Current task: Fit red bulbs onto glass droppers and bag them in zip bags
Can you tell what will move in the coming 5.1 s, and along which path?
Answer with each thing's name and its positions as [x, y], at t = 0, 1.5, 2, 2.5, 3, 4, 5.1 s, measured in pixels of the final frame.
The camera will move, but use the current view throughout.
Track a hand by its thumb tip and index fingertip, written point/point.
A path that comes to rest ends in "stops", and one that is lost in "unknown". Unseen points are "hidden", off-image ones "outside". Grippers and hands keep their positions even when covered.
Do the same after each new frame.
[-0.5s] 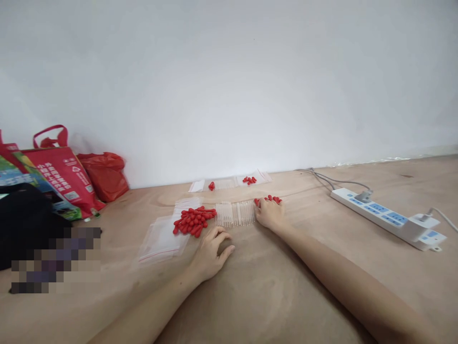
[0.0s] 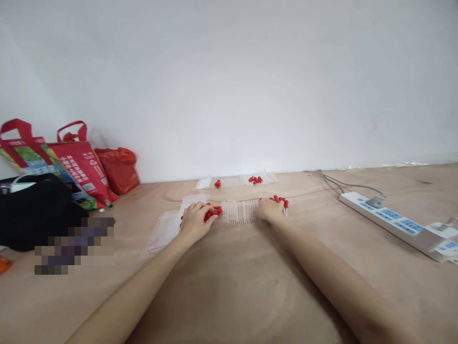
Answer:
red rubber bulb: hidden [233, 230] [232, 233] [231, 240] [231, 243] [271, 200] hidden
clear glass dropper tube: hidden [246, 228] [244, 232] [245, 238] [247, 241] [275, 212] hidden
left hand: [217, 216]/[215, 213] [233, 234]/[236, 228] [235, 235]/[236, 236] [237, 240]/[238, 242] [240, 244]/[239, 247] [230, 235]/[232, 230] [223, 227]/[225, 224]
right hand: [260, 211]/[261, 210] [257, 231]/[254, 231] [256, 234]/[251, 234] [256, 236]/[252, 238] [255, 239]/[254, 246] [267, 202]/[269, 203] [257, 207]/[259, 211]

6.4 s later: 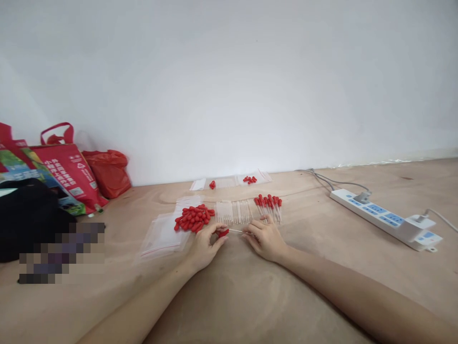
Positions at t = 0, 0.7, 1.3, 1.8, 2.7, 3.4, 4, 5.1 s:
red rubber bulb: [223, 232] [224, 239] [224, 242] [225, 246] [274, 200] hidden hidden hidden
clear glass dropper tube: [238, 231] [237, 236] [238, 239] [238, 242] [276, 212] hidden hidden hidden
left hand: [226, 237]/[228, 229] [229, 240]/[233, 241] [229, 241]/[232, 244] [232, 245]/[233, 248] [227, 239]/[231, 229] [210, 224]/[209, 223] [198, 209]/[201, 210] [228, 236]/[230, 233]
right hand: [246, 234]/[245, 235] [251, 233]/[241, 236] [248, 237]/[242, 239] [245, 240]/[246, 247] [272, 200]/[272, 201] [252, 208]/[254, 209] [255, 206]/[257, 207] [260, 225]/[251, 222]

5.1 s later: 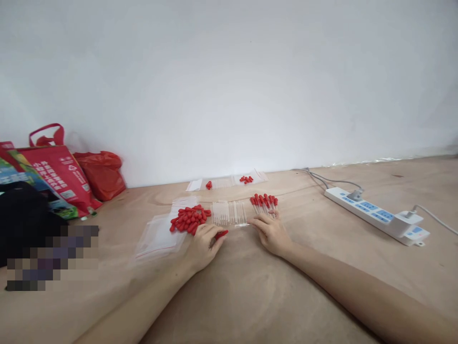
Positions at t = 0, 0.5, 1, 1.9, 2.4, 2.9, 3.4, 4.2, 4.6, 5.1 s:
red rubber bulb: [222, 233] [221, 235] [222, 239] [223, 244] [225, 247] [223, 240] [221, 237] [250, 201] hidden hidden
clear glass dropper tube: [242, 226] [236, 231] [234, 238] [236, 241] [235, 244] [235, 238] [234, 236] hidden hidden hidden
left hand: [224, 236]/[227, 234] [224, 236]/[227, 235] [225, 238]/[227, 242] [228, 243]/[228, 245] [230, 246]/[229, 249] [229, 240]/[228, 242] [229, 239]/[227, 240] [219, 234]/[220, 225] [220, 233]/[218, 231] [208, 221]/[206, 219]
right hand: [256, 224]/[248, 222] [248, 232]/[242, 231] [245, 238]/[239, 240] [243, 239]/[244, 244] [241, 240]/[245, 248] [239, 234]/[241, 245] [237, 236]/[239, 245] [253, 206]/[254, 206] [248, 209]/[250, 211] [247, 209]/[247, 212]

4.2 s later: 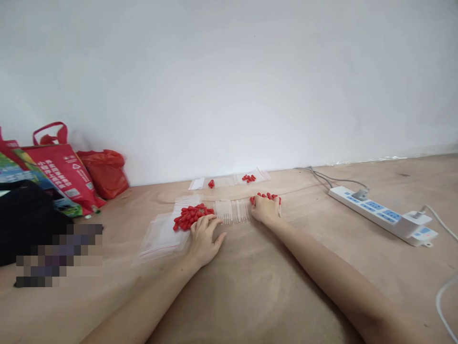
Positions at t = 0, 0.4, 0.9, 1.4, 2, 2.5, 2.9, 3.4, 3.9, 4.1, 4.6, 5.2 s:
red rubber bulb: hidden hidden hidden [193, 202] [221, 235] [226, 236] [228, 233] [232, 239] [230, 243] stops
clear glass dropper tube: hidden hidden hidden [253, 218] [251, 223] [249, 227] [242, 233] [242, 238] [241, 240] [242, 241] stops
left hand: [222, 233]/[223, 224] [223, 232]/[221, 230] [211, 220]/[208, 218] [200, 204]/[196, 205] [215, 232]/[214, 233] [228, 237]/[231, 238] [231, 237]/[233, 237] [234, 241]/[237, 244] [236, 244]/[237, 248] stops
right hand: [255, 205]/[256, 206] [250, 208]/[253, 210] [250, 208]/[250, 211] [261, 223]/[260, 224] [259, 227]/[254, 225] [256, 230]/[251, 229] [252, 236]/[246, 234] [252, 236]/[243, 238] [254, 238]/[243, 239] [254, 238]/[244, 240] [247, 243]/[246, 248] [245, 243]/[245, 249]

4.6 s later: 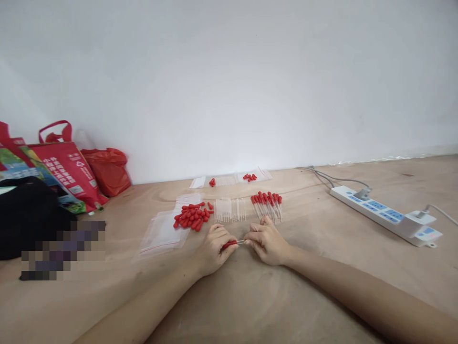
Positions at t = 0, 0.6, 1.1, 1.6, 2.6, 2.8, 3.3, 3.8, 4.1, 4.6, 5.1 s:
red rubber bulb: [229, 244] [230, 244] [230, 242] [261, 195] hidden hidden hidden hidden hidden hidden hidden
clear glass dropper tube: [242, 242] [242, 242] [241, 241] [264, 208] hidden hidden hidden hidden hidden hidden hidden
red rubber bulb: hidden hidden hidden hidden hidden hidden hidden [218, 198] [229, 239] [232, 236] [234, 244]
clear glass dropper tube: hidden hidden hidden hidden hidden hidden [257, 218] [257, 220] [250, 227] [243, 238] [244, 243]
left hand: [237, 245]/[236, 247] [237, 243]/[238, 246] [237, 241]/[237, 246] [210, 220]/[206, 208] [204, 219]/[203, 212] [201, 215]/[202, 211] [212, 201]/[206, 206] [218, 205]/[218, 208] [229, 243]/[230, 240] [233, 238]/[235, 240] [235, 242]/[239, 247]
right hand: [247, 241]/[246, 246] [245, 241]/[245, 246] [242, 242]/[242, 243] [258, 198]/[260, 199] [246, 208]/[247, 209] [245, 207]/[247, 209] [260, 224]/[264, 228] [260, 225]/[265, 229] [256, 230]/[259, 233] [252, 240]/[247, 239] [251, 243]/[244, 241]

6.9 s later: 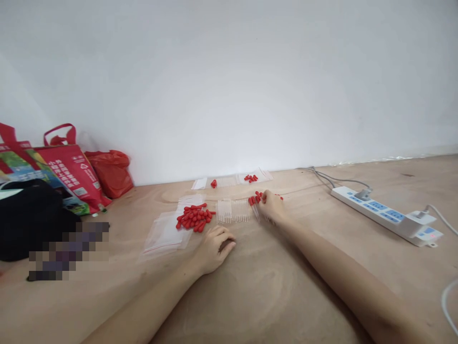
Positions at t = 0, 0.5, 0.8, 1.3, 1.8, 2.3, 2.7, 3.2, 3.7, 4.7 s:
red rubber bulb: hidden hidden hidden hidden hidden [225, 223] [230, 234] [232, 232] [235, 243] [234, 241]
clear glass dropper tube: hidden hidden hidden hidden [261, 220] [254, 222] [247, 231] [245, 233] [247, 240] [246, 241]
left hand: [233, 243]/[236, 243] [233, 243]/[235, 242] [232, 243]/[235, 242] [207, 210]/[207, 213] [208, 205]/[206, 205] [230, 227]/[229, 222] [236, 238]/[228, 235] [238, 238]/[238, 230] [239, 245]/[242, 247] [238, 243]/[242, 241]
right hand: [261, 200]/[262, 201] [256, 201]/[258, 205] [247, 207]/[251, 208] [248, 205]/[251, 210] [265, 226]/[270, 230] [261, 228]/[260, 229] [257, 238]/[254, 237] [256, 240]/[252, 241] [261, 238]/[254, 243] [252, 243]/[254, 247]

